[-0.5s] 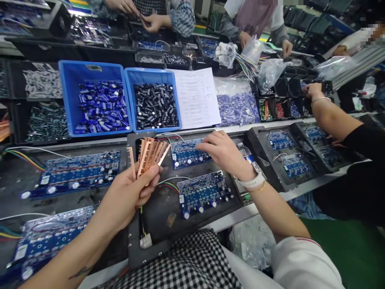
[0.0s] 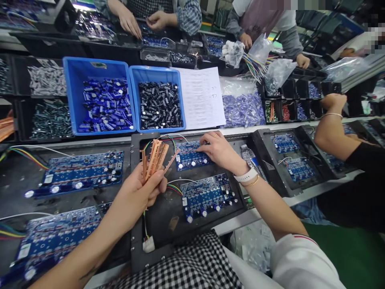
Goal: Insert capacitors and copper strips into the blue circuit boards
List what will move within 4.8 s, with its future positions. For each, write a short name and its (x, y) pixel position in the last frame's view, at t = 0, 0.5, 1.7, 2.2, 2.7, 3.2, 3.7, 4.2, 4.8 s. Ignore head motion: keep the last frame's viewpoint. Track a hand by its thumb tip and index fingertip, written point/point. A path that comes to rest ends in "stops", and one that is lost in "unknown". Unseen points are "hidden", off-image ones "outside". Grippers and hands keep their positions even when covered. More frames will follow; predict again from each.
copper strip: (171, 162) (193, 165) hidden hidden hidden hidden hidden hidden hidden
copper strip: hidden hidden (185, 182) (199, 190) (199, 193) hidden hidden hidden hidden
copper strip: hidden hidden hidden hidden (193, 189) (221, 208) (201, 194) stops
left hand: (169, 169)/(164, 168) (185, 176)/(182, 173) (182, 187)/(182, 188) (184, 196)/(183, 196) (187, 199)/(179, 210) (199, 208)/(198, 209) (181, 196)/(183, 211) (186, 201)/(182, 206) (183, 200)/(178, 207)
right hand: (199, 151)/(193, 152) (194, 171)/(194, 163) (190, 186)/(188, 183) (211, 197)/(200, 197) (208, 194)/(200, 196) (235, 200)/(230, 200) (209, 205)/(200, 208) (212, 198)/(206, 199) (213, 188)/(211, 191)

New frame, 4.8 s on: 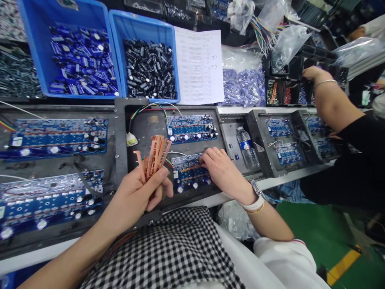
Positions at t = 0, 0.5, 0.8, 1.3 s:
right hand: (204, 163)/(203, 166) (201, 168)/(201, 168) (201, 167)/(201, 169) (202, 171)/(202, 172)

